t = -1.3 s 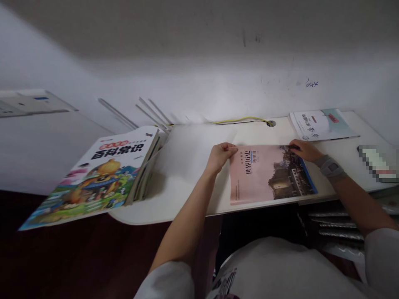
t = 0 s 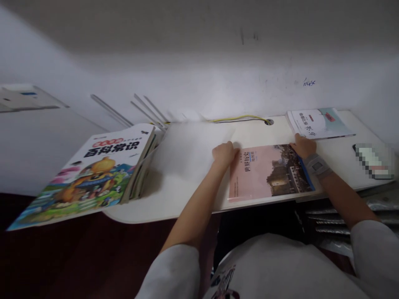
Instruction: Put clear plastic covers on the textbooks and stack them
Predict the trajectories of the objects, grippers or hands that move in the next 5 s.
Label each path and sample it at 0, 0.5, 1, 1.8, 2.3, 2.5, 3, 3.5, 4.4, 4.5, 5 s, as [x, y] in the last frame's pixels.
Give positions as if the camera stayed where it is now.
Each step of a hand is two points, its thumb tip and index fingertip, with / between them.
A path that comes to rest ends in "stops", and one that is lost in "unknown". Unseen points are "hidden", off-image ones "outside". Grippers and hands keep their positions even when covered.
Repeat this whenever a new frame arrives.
pink history textbook: [269, 172] [270, 172] [270, 173] [270, 174] [273, 159] [290, 139] [319, 121] [321, 123] stops
clear plastic book cover: hidden hidden hidden hidden hidden hidden hidden hidden [202, 150] [203, 151] [246, 139]
left hand: [237, 149]/[231, 149] [260, 152]/[260, 151] [248, 150]/[247, 151] [237, 176]/[237, 182] [236, 176]/[235, 174] [254, 155]/[251, 153] [299, 124]/[298, 124] [295, 130]/[290, 131] [209, 170]/[209, 171] [208, 168]/[209, 172] [226, 170]/[233, 159]
right hand: [292, 142]/[295, 140] [269, 157]/[268, 146] [277, 154]/[276, 144] [277, 153]/[276, 144] [306, 143]/[306, 133] [341, 157]/[344, 149] [320, 170]/[319, 164] [318, 170]/[316, 165] [304, 173]/[302, 169] [298, 175]/[296, 171] [272, 175]/[276, 159]

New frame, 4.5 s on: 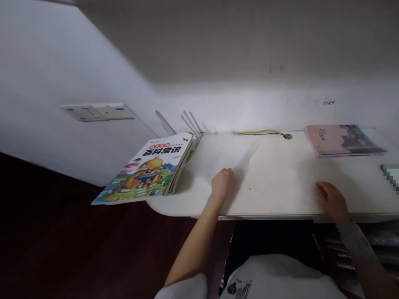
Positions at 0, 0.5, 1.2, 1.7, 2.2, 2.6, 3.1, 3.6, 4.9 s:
encyclopedia book with cartoon front and white back: [148, 168] [148, 168] [148, 168] [145, 170] [143, 138] [223, 147] [237, 175] [239, 179] [241, 181]
clear plastic book cover: [229, 158] [270, 149] [260, 184] [271, 181] stops
left hand: [231, 173]/[231, 177] [254, 173]/[258, 165] [216, 187]/[212, 181] [178, 169]/[171, 163] [131, 154]/[134, 150] [191, 152]/[193, 141] [215, 174]/[218, 168] [213, 181]/[216, 178] [217, 189]/[218, 184]
right hand: [318, 189]/[315, 185] [292, 185]/[296, 170] [302, 208]/[299, 194] [258, 215]/[257, 197] [258, 214]/[255, 193] [274, 195]/[276, 180] [281, 196]/[282, 182] [286, 199]/[285, 185] [267, 212]/[263, 195]

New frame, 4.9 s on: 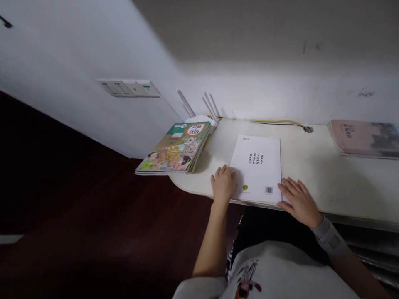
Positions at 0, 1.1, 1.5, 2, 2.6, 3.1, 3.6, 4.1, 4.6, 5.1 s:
encyclopedia book with cartoon front and white back: [256, 169] [261, 166] [271, 166] [275, 166] [279, 168] [282, 169] [282, 168] [282, 169] [280, 169] [277, 167]
clear plastic book cover: [288, 173] [288, 173] [310, 177] [317, 177] [323, 179] [324, 177] [323, 178] [324, 178] [324, 171] [323, 169]
left hand: [233, 173]/[233, 169] [262, 182]/[252, 163] [302, 191]/[308, 183] [309, 192]/[313, 183] [315, 194]/[321, 186] [316, 196]/[318, 187] [313, 197]/[316, 190] [313, 200]/[314, 194] [307, 135]/[304, 132] [300, 139]/[299, 138]
right hand: [280, 203]/[277, 185] [292, 192]/[290, 178] [315, 188]/[321, 177] [322, 186]/[321, 175] [330, 187]/[329, 174] [327, 189]/[330, 181] [328, 189]/[329, 180] [325, 190]/[327, 180] stops

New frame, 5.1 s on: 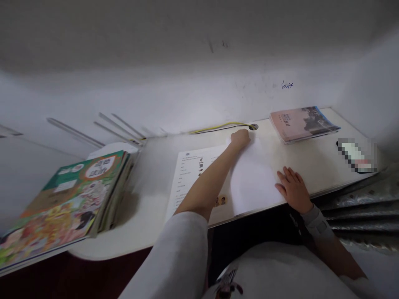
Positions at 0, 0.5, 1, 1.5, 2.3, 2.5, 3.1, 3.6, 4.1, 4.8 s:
left hand: [248, 140]/[247, 138] [256, 163]/[254, 146] [240, 204]/[253, 187] [251, 200]/[259, 188] [191, 186]/[183, 174] [183, 189]/[175, 176] [179, 191]/[184, 184] [176, 196]/[181, 187] [172, 197]/[177, 188] [169, 199]/[176, 187]
right hand: [277, 185]/[278, 173] [281, 183]/[281, 171] [276, 175]/[277, 163] [276, 175]/[277, 162] [271, 180]/[268, 165] [258, 187]/[251, 174] [257, 190]/[254, 176] [255, 191]/[252, 175] [253, 192]/[251, 175] [253, 167]/[251, 155]

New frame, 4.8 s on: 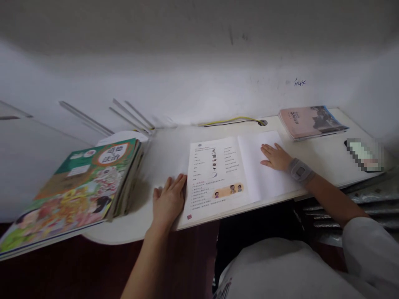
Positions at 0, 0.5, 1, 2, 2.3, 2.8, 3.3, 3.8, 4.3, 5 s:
encyclopedia book with cartoon front and white back: [242, 170] [244, 169] [244, 168] [247, 167] [248, 167] [248, 168] [246, 169] [248, 170] [251, 170] [266, 169]
left hand: [180, 188]/[186, 177] [182, 187]/[187, 176] [182, 188]/[187, 177] [185, 186]/[189, 177] [185, 186]/[189, 177] [190, 183]/[191, 177] [204, 165]/[206, 170] [228, 156]/[226, 147] [206, 179]/[198, 170] [236, 177]/[232, 163]
right hand: [262, 161]/[260, 150] [259, 173]/[259, 159] [263, 183]/[263, 160] unknown

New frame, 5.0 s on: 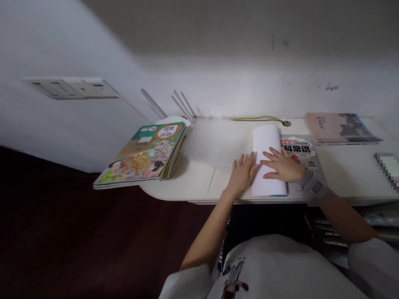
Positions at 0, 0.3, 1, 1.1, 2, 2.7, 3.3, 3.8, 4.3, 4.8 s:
encyclopedia book with cartoon front and white back: [284, 164] [282, 164] [278, 164] [278, 165] [278, 166] [278, 166] [277, 166] [274, 166] stops
left hand: [256, 167]/[254, 154] [243, 172]/[237, 159] [245, 174]/[242, 162] [245, 174]/[241, 162] [243, 176]/[243, 163] [254, 180]/[251, 166] [261, 194]/[268, 182] [255, 194]/[261, 182] [260, 195]/[266, 182] [256, 195]/[262, 183]
right hand: [263, 177]/[260, 163] [260, 177]/[259, 163] [254, 145]/[256, 135] [255, 140]/[259, 129] [256, 140]/[259, 131] [261, 145]/[262, 137] [261, 148]/[261, 135] [259, 152]/[257, 141] [258, 151]/[257, 139] [252, 156]/[256, 143]

